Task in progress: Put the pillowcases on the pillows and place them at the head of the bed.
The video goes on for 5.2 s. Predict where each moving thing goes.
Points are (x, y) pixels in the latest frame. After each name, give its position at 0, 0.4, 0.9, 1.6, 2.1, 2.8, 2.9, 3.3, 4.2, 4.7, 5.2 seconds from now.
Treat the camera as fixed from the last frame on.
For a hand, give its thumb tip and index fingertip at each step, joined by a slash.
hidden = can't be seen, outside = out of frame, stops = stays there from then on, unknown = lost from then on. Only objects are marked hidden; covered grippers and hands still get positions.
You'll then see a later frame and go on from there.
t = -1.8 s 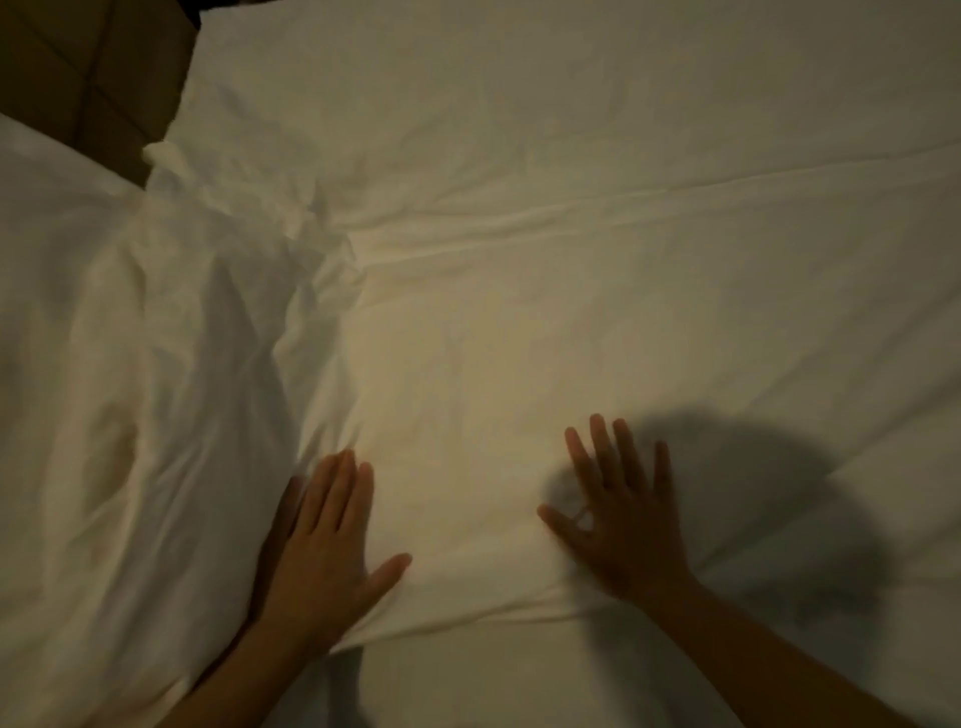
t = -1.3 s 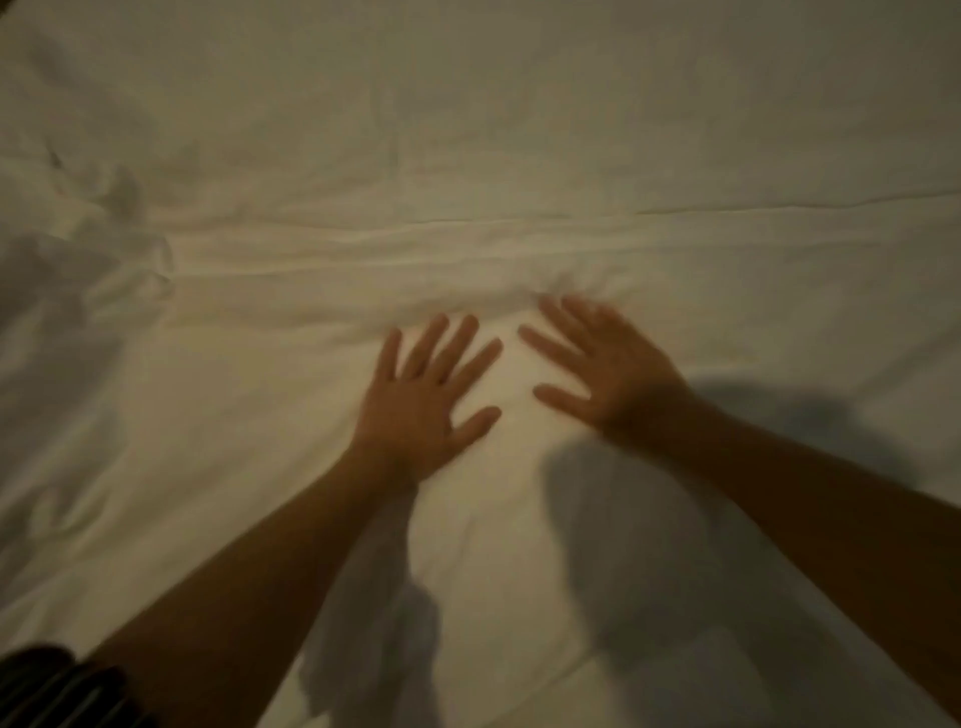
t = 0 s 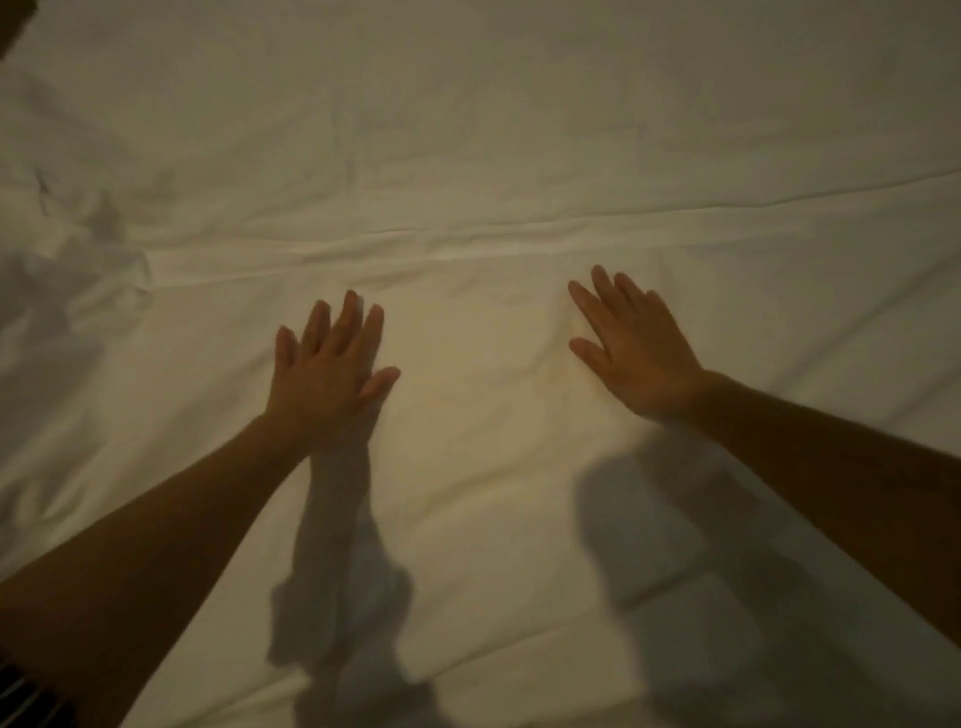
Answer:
white duvet: (526, 300) (486, 283) (466, 263) (509, 312) (509, 312) (727, 267) (716, 276) (716, 285) (769, 323) (769, 323) (881, 303)
left hand: (400, 364)/(374, 297) (381, 301)/(341, 242) (304, 191)/(279, 190) (415, 484)/(391, 427) (501, 587)/(479, 513) (754, 411)/(711, 351) (749, 399)/(713, 336) (690, 276)/(644, 223) (821, 584)/(756, 500) (907, 570)/(826, 480) outside/(918, 242)
right hand: (566, 333)/(574, 267) (538, 296)/(572, 260) (548, 179)/(576, 177) (561, 448)/(586, 393) (605, 536)/(618, 473) (779, 424)/(757, 370) (768, 408)/(739, 354) (808, 242)/(814, 193) (879, 549)/(897, 485) outside outside

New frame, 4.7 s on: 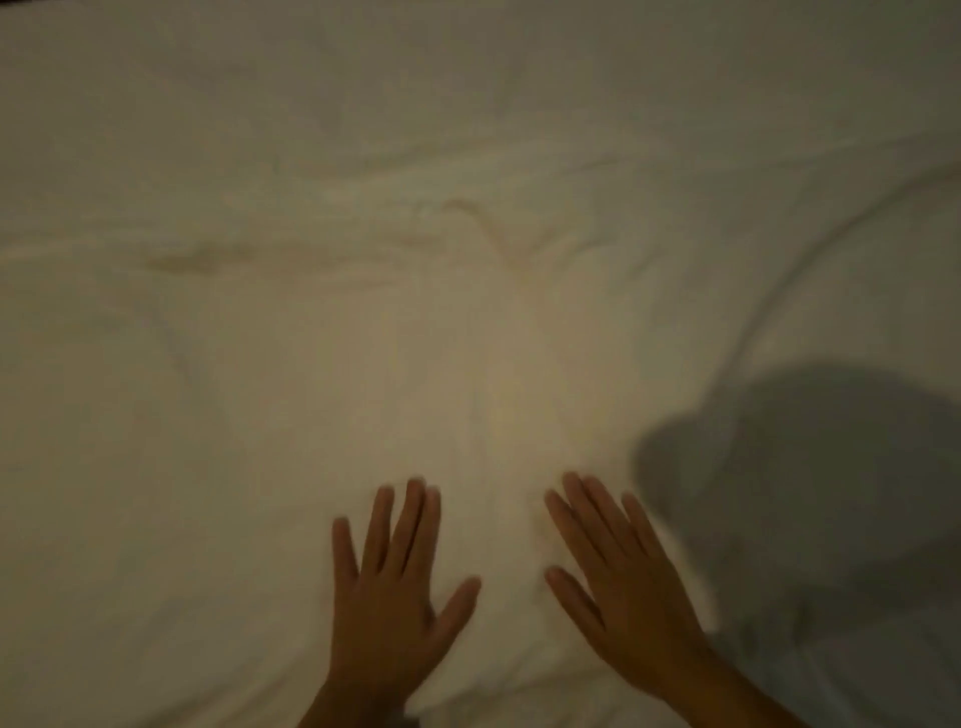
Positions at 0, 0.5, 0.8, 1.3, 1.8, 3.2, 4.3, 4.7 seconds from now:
white duvet: (466, 315) (573, 296) (533, 245) (574, 288) (657, 272) (791, 243) (895, 173) (935, 193)
left hand: (470, 568)/(428, 489) (569, 307)/(530, 246) (634, 336)/(578, 280) (694, 521)/(619, 422) (712, 518)/(644, 428) (920, 461)/(818, 380) outside/(926, 205) outside/(953, 318)
right hand: (550, 552)/(555, 483) (612, 273)/(599, 224) (632, 302)/(642, 252) (748, 459)/(784, 401) (759, 465)/(758, 399) (935, 394)/(959, 347) outside outside

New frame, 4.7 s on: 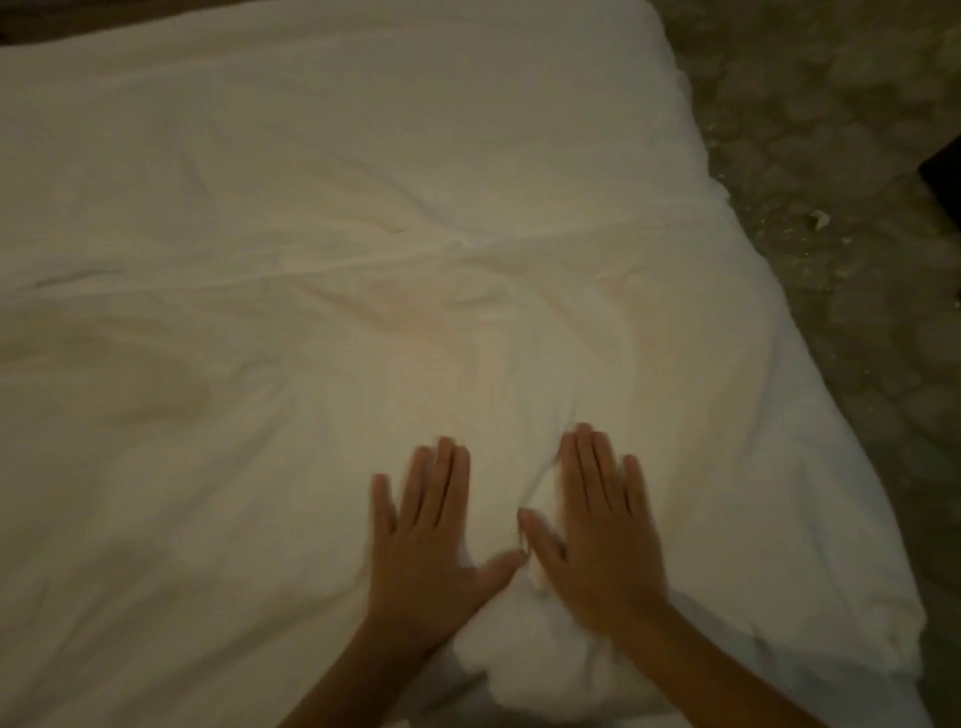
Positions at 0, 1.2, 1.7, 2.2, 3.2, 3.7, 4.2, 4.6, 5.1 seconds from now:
white duvet: (345, 330) (454, 310) (500, 347) (442, 397) (281, 443) (156, 472) (83, 431) outside outside
left hand: (504, 549)/(446, 457) (597, 350)/(547, 287) (678, 559)/(619, 480) (675, 602)/(622, 513) outside/(462, 611) outside/(301, 638) (141, 705)/(179, 628) outside outside
right hand: (535, 499)/(582, 439) (622, 336)/(633, 278) (688, 523)/(706, 457) (698, 542)/(710, 477) outside/(562, 587) (471, 708)/(436, 616) (287, 692)/(272, 622) (113, 718)/(108, 647) outside/(68, 660)

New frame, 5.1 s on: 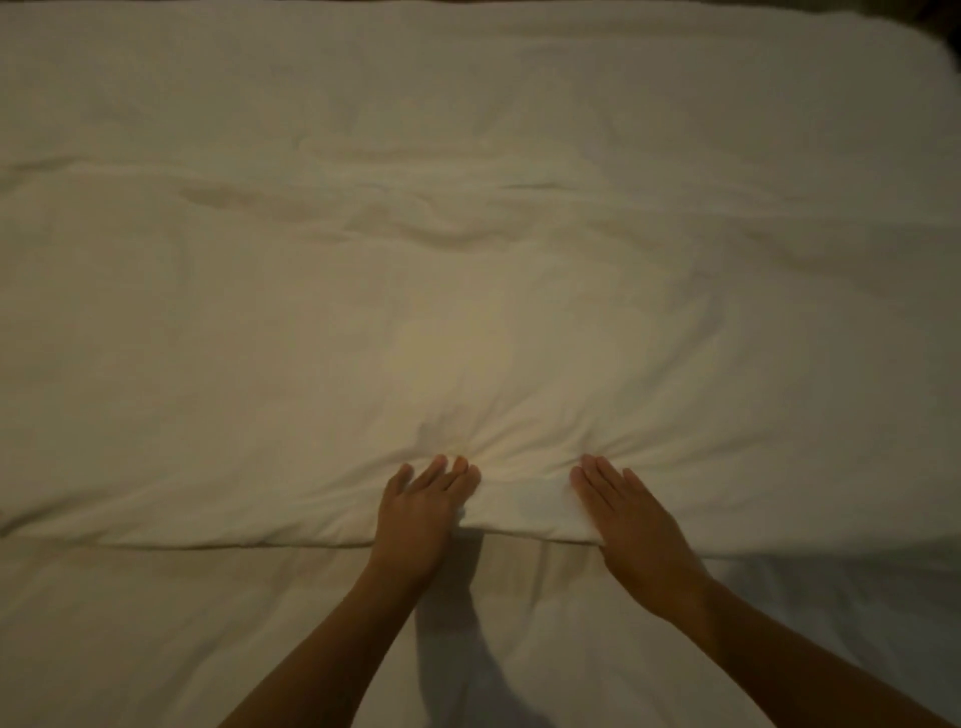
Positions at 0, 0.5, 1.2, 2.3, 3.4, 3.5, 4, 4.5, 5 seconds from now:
white duvet: (480, 285) (476, 258) (508, 157) (505, 187) (490, 146) stops
left hand: (442, 539)/(471, 485) (446, 396)/(462, 373) outside (473, 89)/(472, 87) (501, 117)/(494, 108) (509, 100)/(499, 90) outside unknown
right hand: (616, 530)/(582, 466) (623, 395)/(607, 377) outside (552, 72)/(560, 61) (516, 116)/(526, 105) (526, 100)/(539, 85) outside unknown

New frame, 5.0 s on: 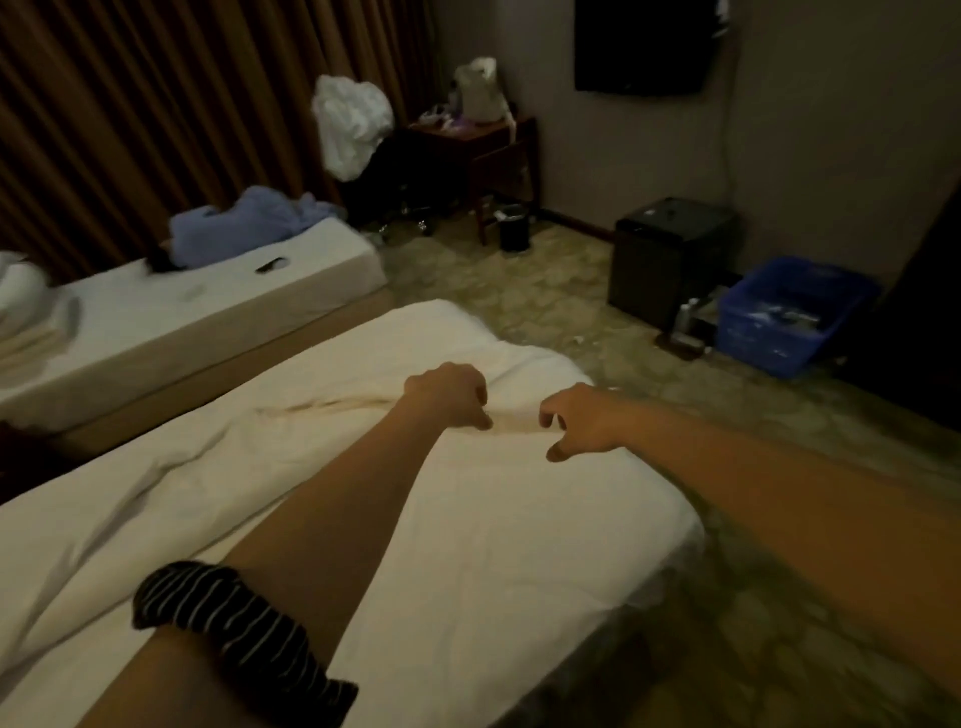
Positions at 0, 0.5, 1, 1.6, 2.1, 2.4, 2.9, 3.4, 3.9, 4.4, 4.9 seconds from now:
white duvet: (255, 450) (255, 450) (255, 450) (255, 450) (448, 349) (440, 297) (429, 267) (407, 247) (382, 254) (282, 525) (282, 525)
left hand: (493, 416)/(484, 398) (570, 392)/(564, 374) (604, 363)/(593, 353) (545, 385)/(534, 366) (534, 410)/(529, 396) (529, 325)/(528, 322) (497, 258)/(500, 263) (455, 238)/(453, 237) (444, 253)/(440, 250) (436, 252)/(428, 250) (417, 234)/(409, 238)
right hand: (544, 456)/(540, 421) (645, 420)/(641, 396) (667, 348)/(657, 333) (575, 375)/(568, 363) (587, 400)/(570, 388) (577, 333)/(562, 320) (526, 253)/(517, 253) (482, 230)/(474, 234) (465, 247)/(457, 254) (458, 249)/(443, 252) (431, 233)/(415, 238)

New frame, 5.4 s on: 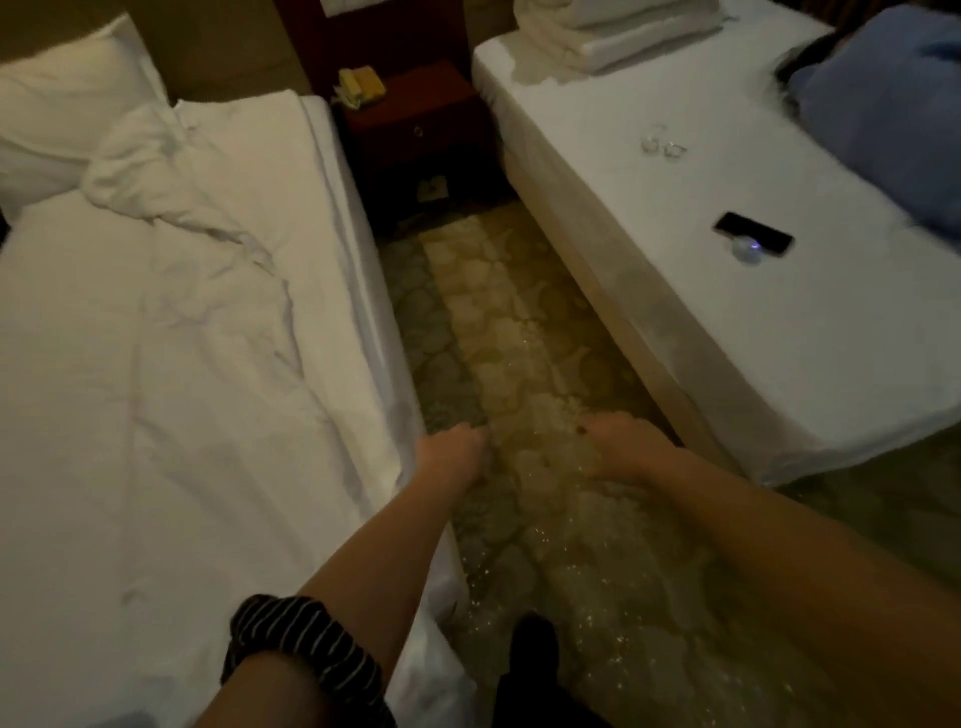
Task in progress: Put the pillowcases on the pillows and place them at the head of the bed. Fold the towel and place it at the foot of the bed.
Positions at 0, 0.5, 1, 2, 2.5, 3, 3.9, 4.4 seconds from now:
white duvet: (255, 360) (255, 360) (255, 360) (255, 360) (255, 360) (249, 311) (269, 229) (254, 167)
left hand: (486, 458)/(482, 435) (412, 293)/(399, 281) (351, 181)/(335, 185) (240, 190)/(231, 203) (249, 240)/(227, 252) (281, 217)/(253, 224) (333, 189)/(313, 193) (292, 148)/(278, 155)
right hand: (577, 468)/(574, 427) (469, 281)/(455, 255) (386, 156)/(360, 147) (249, 166)/(227, 178) (232, 224)/(207, 235) (232, 194)/(240, 196) (310, 165)/(301, 175) (293, 124)/(282, 133)

